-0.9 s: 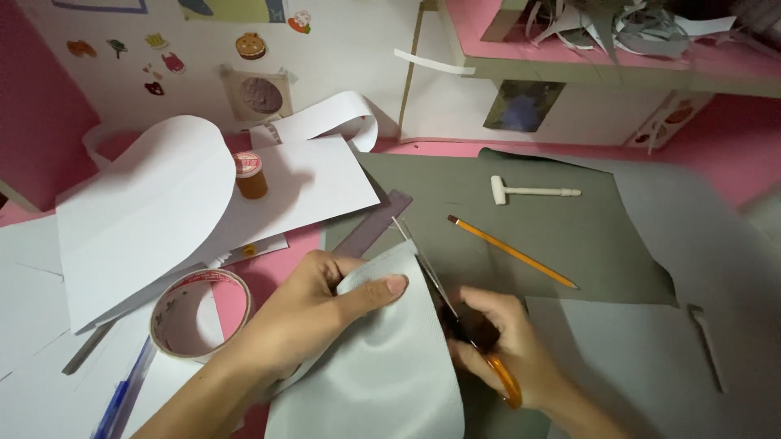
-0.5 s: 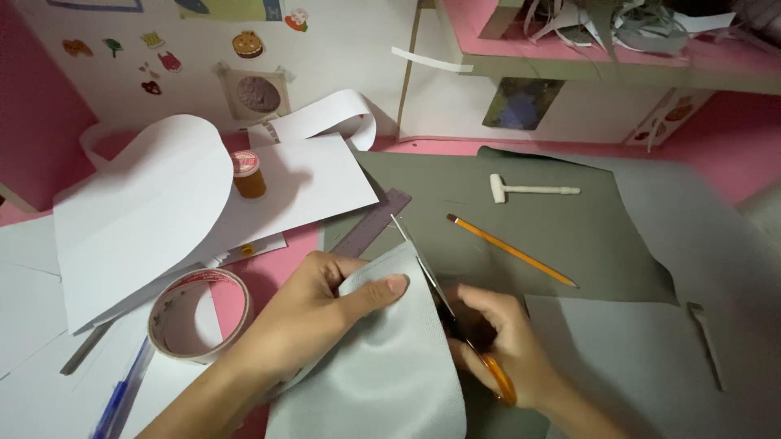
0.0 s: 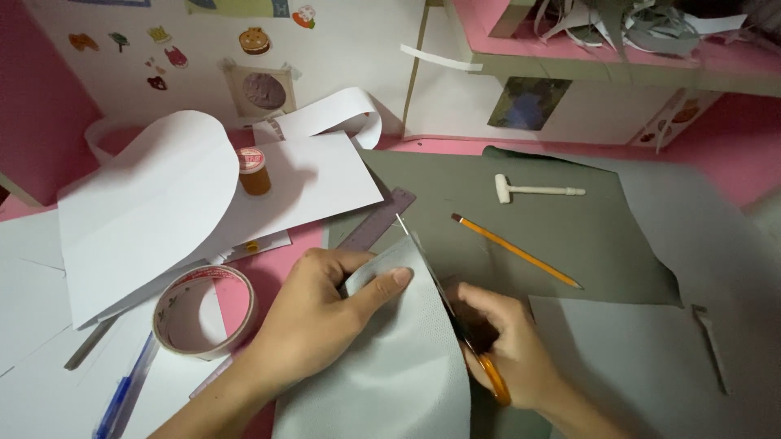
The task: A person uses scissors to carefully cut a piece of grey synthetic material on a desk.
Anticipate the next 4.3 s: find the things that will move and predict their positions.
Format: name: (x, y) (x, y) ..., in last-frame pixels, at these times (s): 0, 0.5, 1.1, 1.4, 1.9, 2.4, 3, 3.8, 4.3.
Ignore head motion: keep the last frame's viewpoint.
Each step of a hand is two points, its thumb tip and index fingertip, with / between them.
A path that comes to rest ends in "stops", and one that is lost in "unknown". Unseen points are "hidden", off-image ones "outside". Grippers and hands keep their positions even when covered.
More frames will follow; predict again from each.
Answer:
grey synthetic material piece: (387, 356) (387, 357) (385, 358) (385, 359) (384, 357) (385, 357) (386, 362) (360, 261) (376, 299)
orange-handled scissors: (458, 324) (456, 323) (456, 326) (455, 324) (455, 321) (462, 325) (460, 323) (513, 274) (544, 283)
left hand: (405, 271)/(353, 308) (405, 269)/(350, 308) (404, 268)/(351, 309) (403, 268)/(353, 306) (404, 265)/(350, 305) (407, 272)/(401, 313) (418, 282)/(399, 324) (292, 192)/(299, 190) (328, 202)/(324, 235)
right hand: (431, 330)/(424, 325) (435, 336)/(435, 330) (431, 334)/(421, 321) (428, 344)/(423, 318) (427, 341)/(420, 310) (443, 336)/(440, 335) (435, 331)/(423, 318) (476, 280)/(490, 294) (512, 273)/(520, 306)

